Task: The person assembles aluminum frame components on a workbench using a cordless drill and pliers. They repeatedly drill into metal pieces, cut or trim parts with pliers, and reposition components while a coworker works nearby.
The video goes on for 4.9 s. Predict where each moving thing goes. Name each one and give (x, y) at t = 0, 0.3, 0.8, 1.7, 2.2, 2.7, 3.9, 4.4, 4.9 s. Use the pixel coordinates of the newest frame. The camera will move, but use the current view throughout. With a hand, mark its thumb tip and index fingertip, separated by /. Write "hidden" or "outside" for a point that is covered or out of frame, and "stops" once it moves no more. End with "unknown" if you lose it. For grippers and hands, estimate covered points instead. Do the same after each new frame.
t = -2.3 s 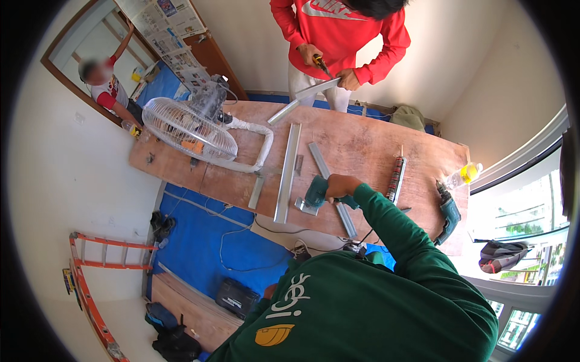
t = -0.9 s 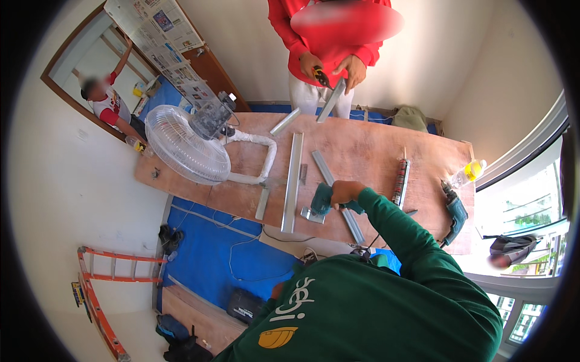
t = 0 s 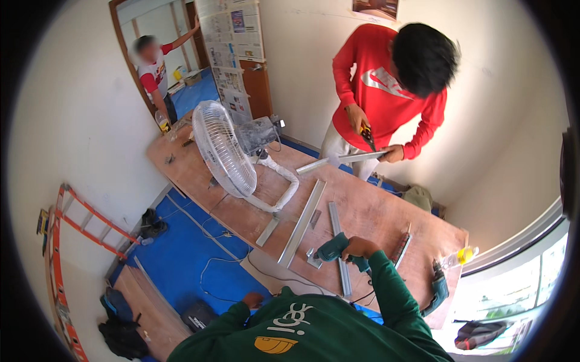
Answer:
teal corded power drill: (334, 247) (333, 246) (328, 247) (330, 247) (346, 261) (344, 264) (341, 267) stops
right hand: (343, 259)/(344, 257) (342, 260)/(344, 260) (337, 259)/(340, 260) (338, 260)/(340, 261) (351, 277)/(351, 272) (349, 279)/(348, 274) (347, 280)/(345, 277) stops

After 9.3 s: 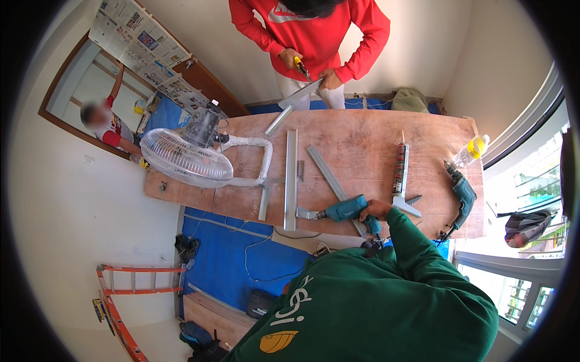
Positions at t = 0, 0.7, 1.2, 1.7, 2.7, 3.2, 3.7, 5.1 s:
teal corded power drill: (346, 209) (347, 209) (347, 209) (353, 209) (363, 205) (357, 209) (351, 212) (349, 210)
left hand: (303, 280)/(301, 276) (303, 279)/(302, 274) (303, 279)/(302, 275) (294, 279)/(293, 275) (299, 275)/(298, 275) (296, 266)/(297, 266) (300, 258)/(298, 256) (297, 264)/(298, 260)
right hand: (360, 220)/(356, 215) (360, 220)/(356, 215) (360, 220)/(358, 214) (363, 219)/(372, 207) (369, 216)/(379, 205) (365, 221)/(378, 206) (360, 222)/(374, 208) (358, 220)/(373, 207)

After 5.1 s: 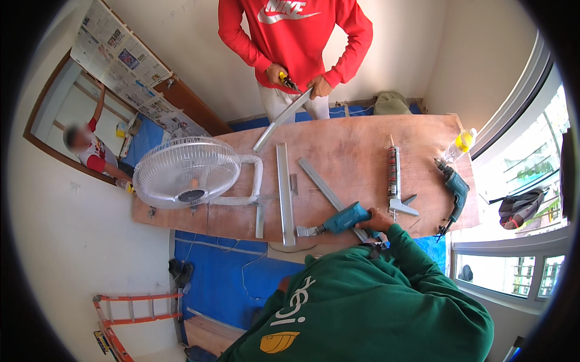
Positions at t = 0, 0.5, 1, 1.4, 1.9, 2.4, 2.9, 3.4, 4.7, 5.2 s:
teal corded power drill: (346, 218) (348, 218) (350, 214) (341, 218) (330, 216) (323, 226) stops
left hand: (299, 278)/(299, 274) (300, 247)/(282, 230) (306, 238)/(300, 227) (310, 236)/(305, 224) (311, 236)/(308, 222) (311, 236)/(309, 222) (314, 236)/(311, 223) stops
right hand: (356, 227)/(369, 212) (359, 227)/(364, 218) (363, 224)/(363, 215) (354, 228)/(359, 219) (342, 225)/(345, 211) (334, 236)/(334, 221) (334, 234)/(334, 223) stops

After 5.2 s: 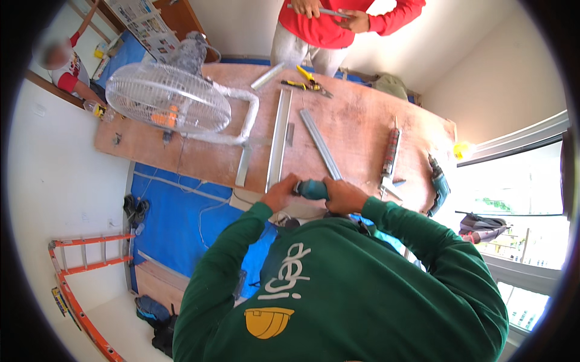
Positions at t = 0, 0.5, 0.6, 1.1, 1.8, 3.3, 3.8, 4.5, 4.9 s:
teal corded power drill: (313, 189) (315, 189) (318, 188) (318, 187) (363, 174) (369, 156) stops
short bent aluminum bracket: hidden (296, 189) (298, 187) (298, 184) (302, 184) (307, 177) stops
left hand: (300, 196)/(301, 183) (299, 195)/(300, 182) (298, 195)/(299, 179) (294, 191)/(299, 177) (293, 194)/(290, 179) (308, 192)/(297, 176) (265, 258)/(261, 260) (269, 224)/(267, 217) (264, 254)/(260, 257)
right hand: (329, 201)/(328, 189) (330, 202)/(329, 189) (330, 202)/(331, 188) (331, 203)/(331, 188) (366, 192)/(365, 184) (356, 141)/(360, 144) (341, 196)/(345, 195) (332, 214)/(337, 208) (336, 211)/(334, 205)

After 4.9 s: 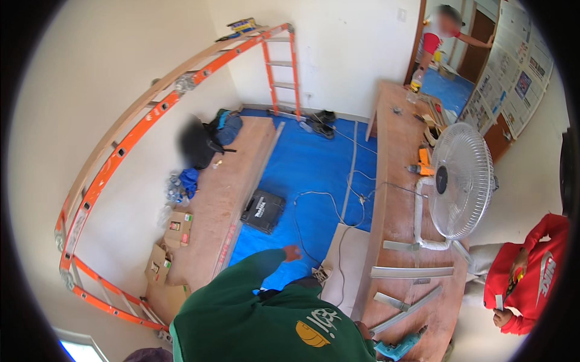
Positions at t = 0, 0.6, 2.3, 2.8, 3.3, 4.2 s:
orange and black handled snips: (229, 37) (229, 37) (231, 29) (243, 12) outside (429, 268)
left hand: (303, 260)/(298, 255) (257, 167)/(256, 162) (228, 24)/(229, 19) unknown
right hand: (347, 325)/(351, 323) (344, 292)/(345, 295) (348, 230)/(348, 233) (307, 247)/(304, 251) (332, 234)/(337, 239) (333, 302)/(337, 304)

